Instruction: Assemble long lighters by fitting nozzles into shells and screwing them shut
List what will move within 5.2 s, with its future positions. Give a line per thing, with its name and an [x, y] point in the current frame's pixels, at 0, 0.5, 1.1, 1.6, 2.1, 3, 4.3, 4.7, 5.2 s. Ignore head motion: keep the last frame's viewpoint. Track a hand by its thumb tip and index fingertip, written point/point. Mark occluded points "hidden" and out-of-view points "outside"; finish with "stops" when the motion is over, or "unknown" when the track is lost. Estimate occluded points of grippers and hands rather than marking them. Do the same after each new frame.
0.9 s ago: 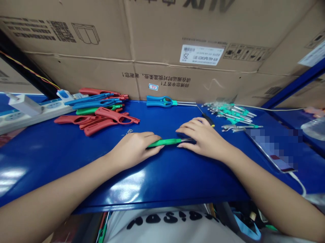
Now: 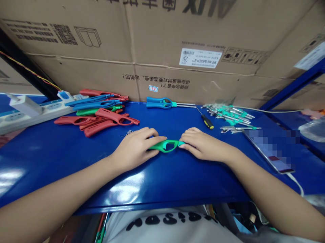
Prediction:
green long lighter: [168, 145] [167, 142] [167, 145] [173, 144] [180, 146] [168, 152] [181, 146] stops
black and yellow screwdriver: [206, 120] [206, 120] [206, 120] [206, 120] [205, 119] [150, 139] [183, 117] [184, 118] [185, 119]
small teal nozzle collar: [181, 144] [180, 141] [179, 145] [187, 140] [191, 143] hidden [195, 141] stops
left hand: [158, 146]/[165, 138] [164, 147]/[161, 149] [163, 149]/[159, 153] [164, 152]/[169, 140] [161, 151]/[166, 142] [161, 160]/[167, 152] [166, 147]/[166, 136] [162, 138]/[162, 139] [163, 141]/[164, 142]
right hand: [181, 146]/[182, 148] [180, 143]/[180, 140] [180, 146]/[182, 148] [185, 144]/[189, 143] [202, 123]/[205, 115] [163, 141]/[155, 137] [197, 100]/[193, 109] [196, 100]/[191, 110] [197, 101]/[193, 111]

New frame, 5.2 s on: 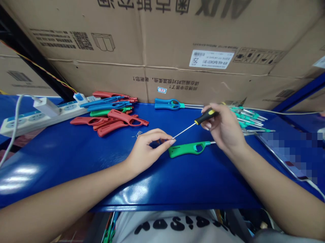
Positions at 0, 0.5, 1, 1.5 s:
black and yellow screwdriver: [199, 121] [200, 122] [194, 127] [187, 125]
tiny metal screw: [173, 138] [175, 142] [182, 159] [180, 157]
left hand: [174, 142]/[175, 143] [176, 146]/[177, 147] [182, 161]/[185, 163] [182, 159]/[183, 156]
right hand: [210, 102]/[206, 113] [210, 104]/[206, 115] [189, 126]/[190, 103] [182, 136]/[184, 90]

